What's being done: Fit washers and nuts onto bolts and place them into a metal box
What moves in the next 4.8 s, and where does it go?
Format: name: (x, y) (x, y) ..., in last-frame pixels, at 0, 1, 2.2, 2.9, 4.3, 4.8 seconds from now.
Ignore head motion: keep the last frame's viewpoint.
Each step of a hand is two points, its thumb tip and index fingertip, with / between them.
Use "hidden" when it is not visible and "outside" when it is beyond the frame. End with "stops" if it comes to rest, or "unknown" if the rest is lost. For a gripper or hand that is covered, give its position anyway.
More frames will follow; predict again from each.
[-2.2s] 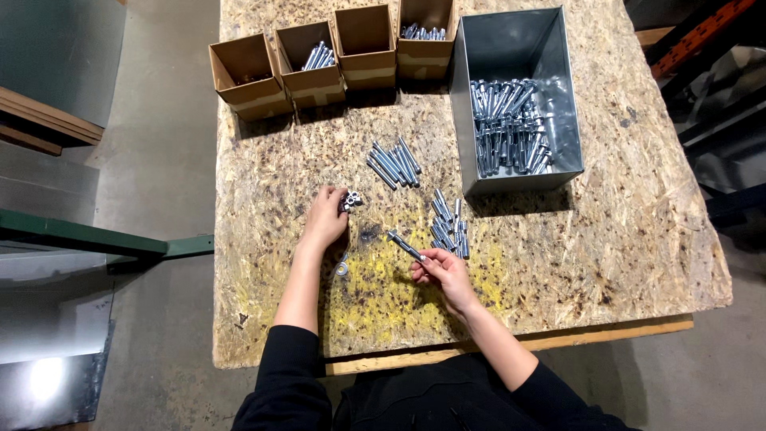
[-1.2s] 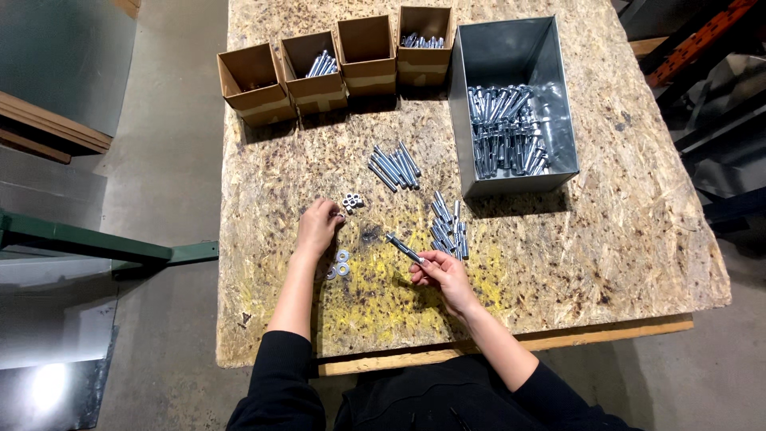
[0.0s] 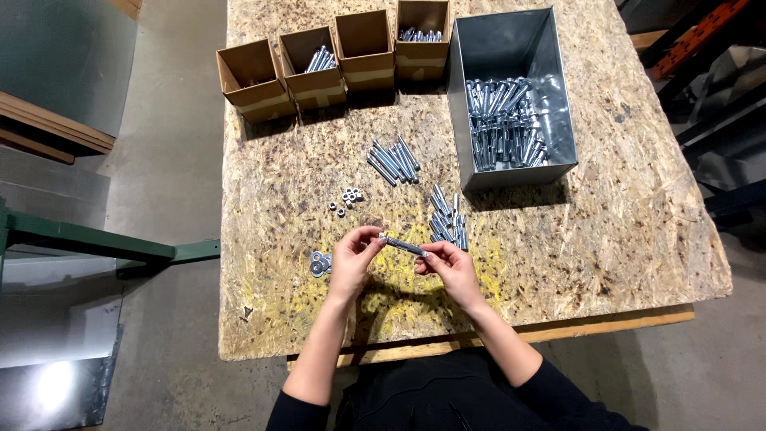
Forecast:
steel bolt with sleeve: (405, 247) (403, 254) (408, 249) (459, 218) hidden hidden
left hand: (387, 242)/(383, 231) (382, 244)/(382, 237) (391, 240)/(386, 255) (458, 209)/(449, 209) (400, 232)/(406, 235) (402, 235)/(405, 238)
right hand: (426, 255)/(421, 246) (421, 257)/(413, 254) (429, 253)/(421, 249) (451, 236)/(452, 227) (530, 102)/(527, 107) (532, 122)/(528, 120)

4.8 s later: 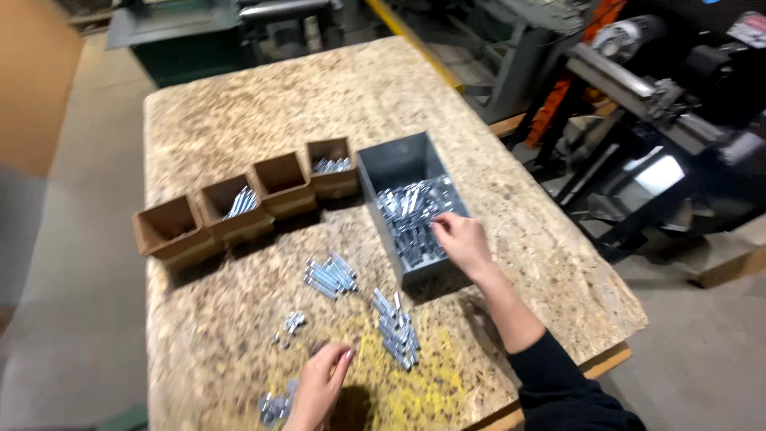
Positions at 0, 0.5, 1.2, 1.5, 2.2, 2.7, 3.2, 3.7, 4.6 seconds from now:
long steel bolt: hidden hidden hidden hidden (433, 340) (410, 336) (352, 352) (346, 359) (357, 355)
metal sleeve tube: hidden hidden hidden hidden hidden (346, 343) (310, 364) (335, 359) (354, 353)
left hand: (349, 354)/(352, 356) (322, 367)/(326, 362) (342, 397)/(345, 392) (339, 403)/(343, 398) (393, 365)/(396, 360) (364, 355)/(349, 340) (304, 370)/(295, 357) (334, 365)/(325, 342) (319, 398)/(312, 390)
right hand: (434, 224)/(432, 221) (398, 311)/(391, 304) (307, 289)/(308, 283) (310, 292)/(315, 291) (433, 330)/(430, 311) (427, 338)/(428, 332) (371, 348)/(364, 341) (351, 353)/(342, 349) (368, 355)/(359, 354)

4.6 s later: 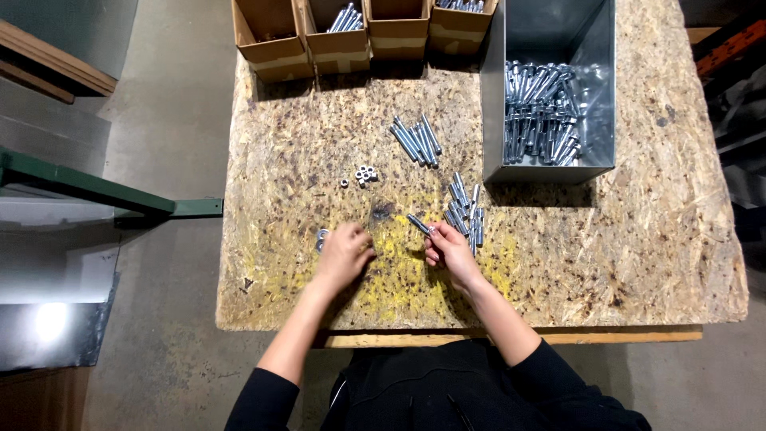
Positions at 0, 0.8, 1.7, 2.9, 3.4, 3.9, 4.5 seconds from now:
long steel bolt: (423, 227) (411, 249) (413, 247) (407, 253) stops
metal sleeve tube: (420, 225) (409, 246) (412, 246) (406, 252) stops
steel hex nut: (354, 189) (354, 189) (376, 252) (390, 247) stops
flat steel washer: hidden hidden (403, 241) (394, 248) stops
left hand: (372, 250)/(368, 241) (364, 247)/(359, 242) (378, 258)/(373, 249) (394, 252)/(391, 243) (386, 244)/(385, 271) (393, 257)/(388, 256) (385, 255)/(386, 251)
right hand: (433, 232)/(424, 228) (421, 258)/(415, 251) stops

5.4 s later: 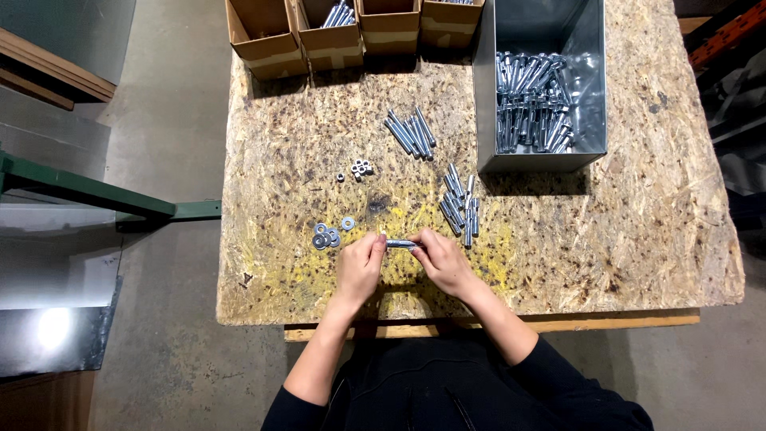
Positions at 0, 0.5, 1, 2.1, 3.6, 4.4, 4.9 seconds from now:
long steel bolt: hidden hidden hidden hidden hidden (411, 136) (416, 187)
left hand: (383, 239)/(381, 258) (381, 243)/(391, 232) (387, 237)/(390, 236) (471, 175)/(472, 178) (388, 203)/(391, 207) (336, 238)/(340, 239) (370, 232)/(374, 218)
right hand: (414, 251)/(410, 245) (414, 250)/(410, 246) (414, 249)/(411, 246) (499, 184)/(496, 182) (487, 146)/(487, 137) (416, 154)/(428, 149) (430, 202)/(432, 199)

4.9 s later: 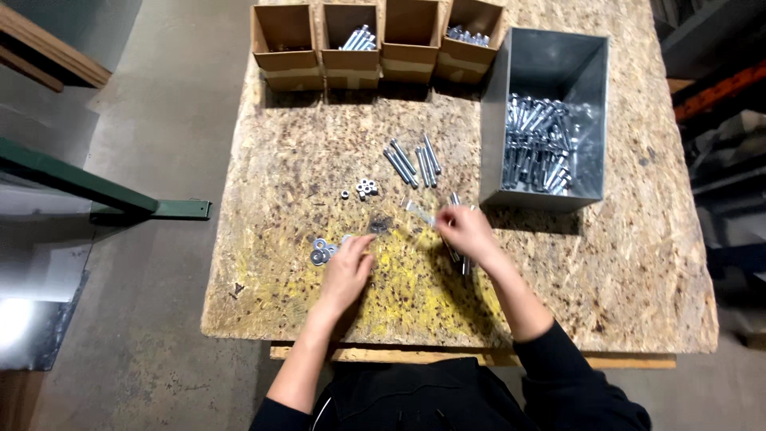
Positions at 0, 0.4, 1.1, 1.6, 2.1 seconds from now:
long steel bolt: (423, 214) (438, 280) (494, 275) (490, 271) (442, 249)
metal sleeve tube: hidden hidden (458, 246) (431, 245) (399, 227)
left hand: (373, 254)/(378, 241) (427, 285)/(427, 280) (457, 260)/(463, 249) (426, 256)/(432, 253) (395, 227)/(386, 212)
right hand: (435, 231)/(436, 227) (448, 283)/(450, 278) (507, 287)/(501, 281) (508, 283)/(500, 278) (465, 259)/(458, 255)

